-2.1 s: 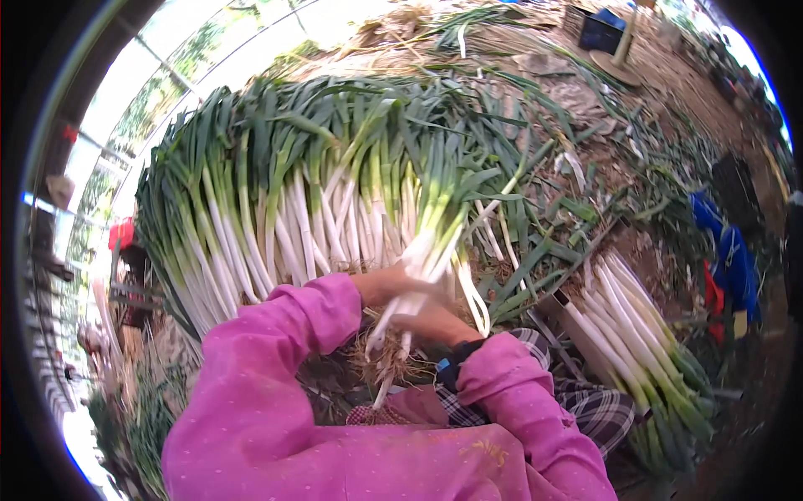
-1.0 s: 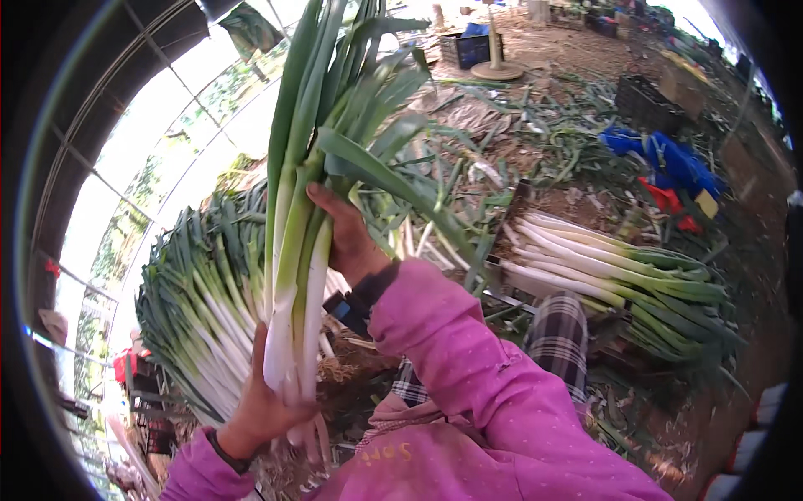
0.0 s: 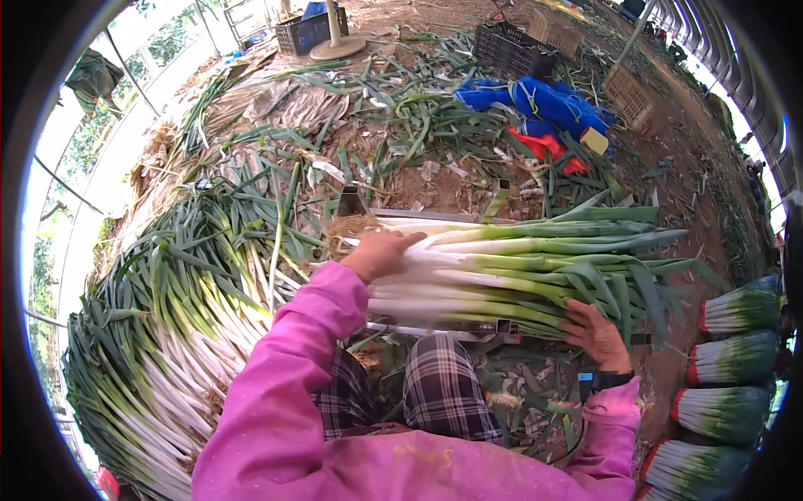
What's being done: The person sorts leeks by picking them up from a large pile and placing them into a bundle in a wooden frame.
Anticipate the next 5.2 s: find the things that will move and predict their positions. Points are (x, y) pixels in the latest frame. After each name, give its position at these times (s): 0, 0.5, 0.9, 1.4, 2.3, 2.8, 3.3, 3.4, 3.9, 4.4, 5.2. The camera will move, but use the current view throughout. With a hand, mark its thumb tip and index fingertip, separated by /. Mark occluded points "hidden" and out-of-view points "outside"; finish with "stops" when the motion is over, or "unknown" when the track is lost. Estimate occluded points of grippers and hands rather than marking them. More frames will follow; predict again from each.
large bunch of leeks: (496, 257) (492, 266) (471, 265) (467, 267) hidden hidden hidden hidden hidden hidden hidden
thick leek: hidden hidden (467, 244) (467, 244) (485, 209) (493, 205) (496, 230) (499, 233) (489, 231) (468, 228) (484, 223)
left hand: (405, 265)/(422, 228) (374, 262)/(396, 242) (380, 288)/(390, 273) (380, 289)/(384, 281) (464, 220)/(462, 205) (451, 213)/(452, 197) (440, 232)/(448, 222) (438, 231)/(444, 223) (416, 227)/(423, 214) (399, 230)/(393, 224) (438, 253)/(438, 252)
right hand: (590, 302)/(569, 302) (684, 289)/(689, 294) (524, 257)/(523, 231) (532, 298)/(530, 279) (501, 285)/(498, 257) (509, 236)/(520, 227) (514, 273)/(535, 262) (509, 284)/(535, 276) (525, 246)/(528, 227) (514, 243)/(514, 224) (519, 241)/(526, 231)

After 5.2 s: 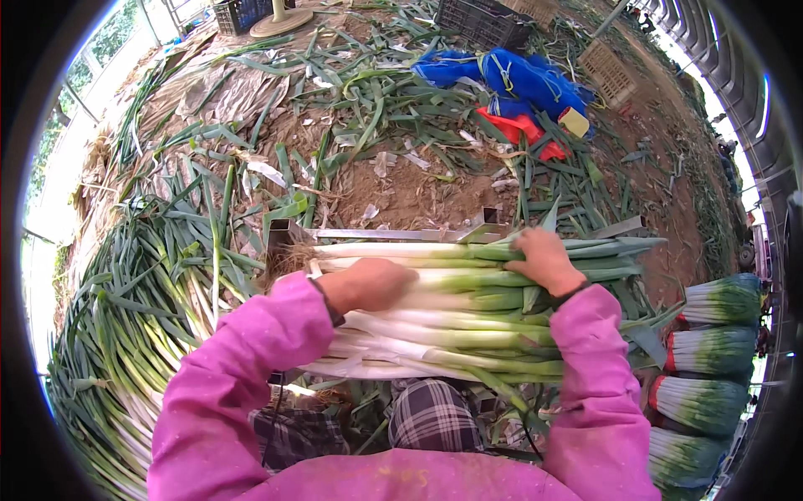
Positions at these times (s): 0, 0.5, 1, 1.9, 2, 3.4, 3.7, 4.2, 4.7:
left hand: (409, 288)/(408, 282) (426, 271)/(435, 265) (428, 270)/(433, 259) (433, 270)/(438, 263) (429, 271)/(435, 262) (393, 283)/(396, 272) (426, 258)/(434, 245) (312, 263)/(311, 264) (356, 320)/(358, 300)
right hand: (507, 262)/(514, 248) (523, 270)/(522, 264) (514, 271)/(515, 262) (590, 177)/(586, 171) (534, 231)/(529, 228) (689, 209)/(698, 196) (525, 276)/(521, 247) (504, 269)/(497, 260) (524, 333)/(520, 309)

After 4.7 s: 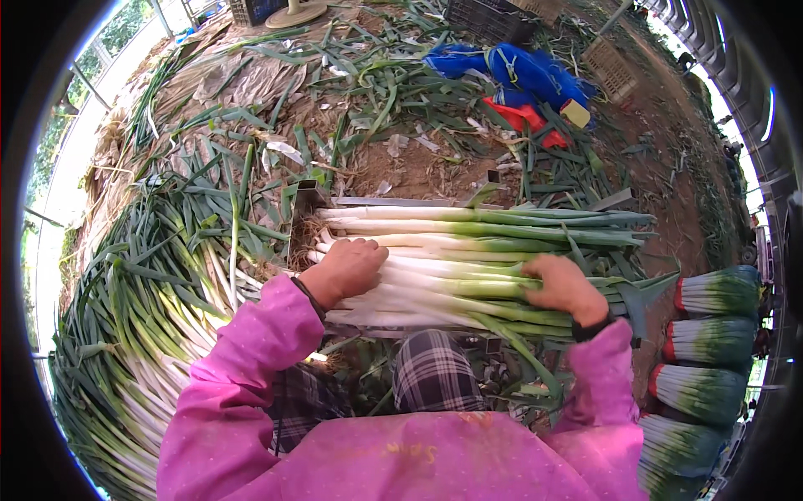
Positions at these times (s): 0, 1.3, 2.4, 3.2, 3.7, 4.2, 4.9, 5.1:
white leek peel: hidden hidden (404, 276) (404, 276) (393, 276) (434, 185) hidden hidden
left hand: (374, 274)/(377, 256) (355, 212)/(353, 200) (392, 294)/(385, 273) (369, 224)/(365, 220) (405, 249)/(400, 245) (409, 192)/(416, 204) (343, 229)/(343, 224) (337, 225)/(338, 226)
right hand: (527, 290)/(523, 269) (512, 217)/(512, 197) (513, 277)/(516, 258) (508, 273)/(522, 262) (562, 239)/(555, 231) (506, 267)/(498, 242) (520, 265)/(506, 242) (516, 235)/(502, 220)

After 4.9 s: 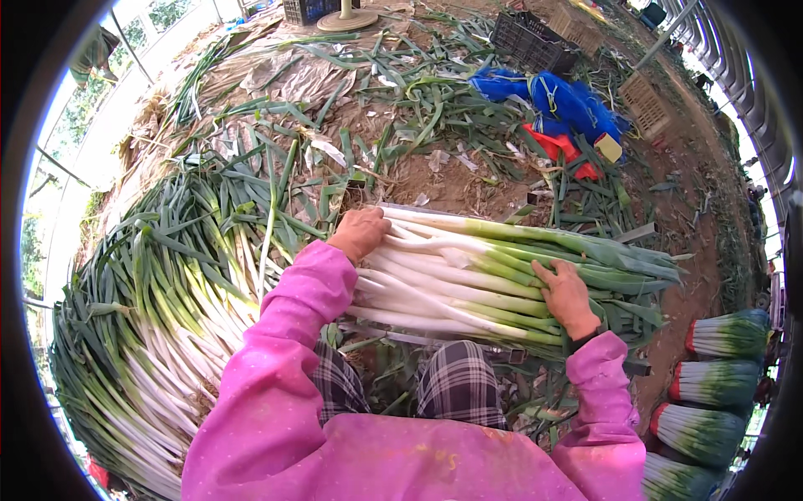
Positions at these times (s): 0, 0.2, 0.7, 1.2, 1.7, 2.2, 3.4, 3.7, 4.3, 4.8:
slender leek: hidden hidden hidden (476, 317) (455, 302) (471, 309) (511, 267) (511, 267) (511, 267) hidden
left hand: (382, 232)/(382, 226) (376, 227)/(376, 229) (375, 224)/(374, 223) (387, 275)/(386, 261) (386, 252)/(383, 243) (403, 265)/(397, 254) (393, 253)/(398, 219) (407, 262)/(405, 222) unknown
right hand: (545, 285)/(535, 262) (545, 257)/(533, 241) (651, 297)/(659, 255) (564, 346)/(567, 327) (564, 279)/(570, 260) (532, 351)/(531, 334) (579, 273)/(589, 250) (635, 282)/(643, 264) (685, 298)/(691, 283) (576, 232)/(581, 233)

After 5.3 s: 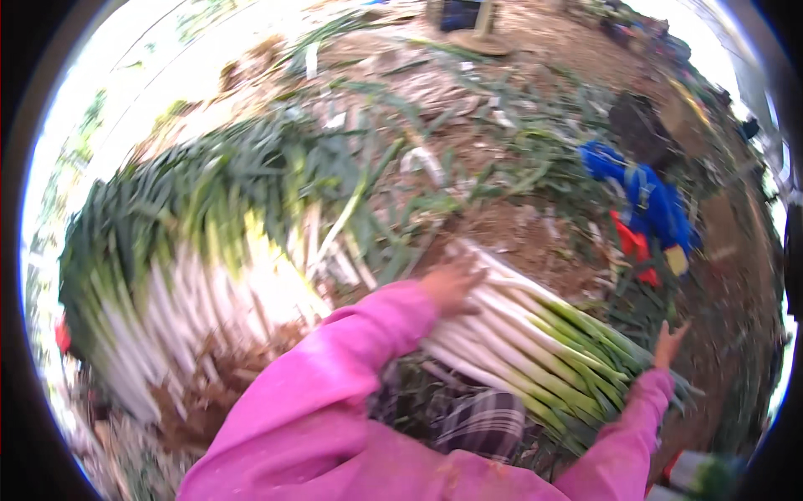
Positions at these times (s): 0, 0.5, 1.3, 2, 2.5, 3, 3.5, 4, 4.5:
thin leek: (341, 219) (341, 219) (342, 207) (315, 224) (323, 215) hidden hidden hidden hidden
small bunch of leeks: hidden hidden hidden hidden (314, 236) (306, 234) (243, 295) (300, 298) (610, 356)
left hand: (479, 308)/(484, 266) (463, 267)/(467, 250) (335, 254)/(339, 257) (324, 279)/(318, 279) (319, 294)/(307, 293) (315, 303)/(317, 303) (223, 381)/(231, 372) (240, 483)/(234, 441) (445, 292)/(467, 276)
right hand: (667, 320)/(682, 316) (573, 366)/(588, 335) (581, 367)/(599, 341) unknown

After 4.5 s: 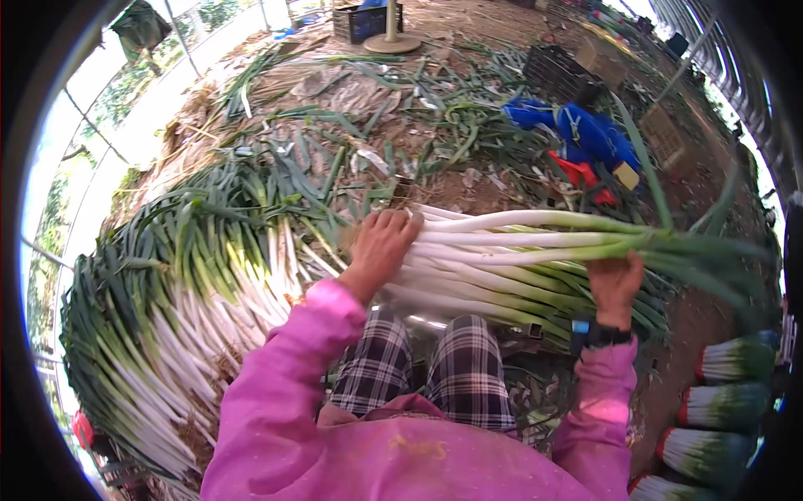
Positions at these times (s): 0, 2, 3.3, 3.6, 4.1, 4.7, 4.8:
small bunch of leeks: (565, 238) (491, 238) hidden hidden hidden hidden hidden
small bunch of leeks: hidden hidden (282, 229) (282, 229) (295, 231) (263, 239) (273, 265)
left hand: (406, 233)/(419, 213) (355, 219)/(356, 211) (283, 276)/(281, 278) (302, 268)/(292, 270) (329, 263)/(305, 263) (277, 298)/(271, 291) (256, 325)/(243, 309)
right hand: (633, 246)/(610, 222) (496, 287)/(497, 223) (503, 293)/(500, 224) (502, 295)/(501, 227) (496, 293)/(496, 225) (482, 288)/(482, 222) (485, 287)/(492, 222)

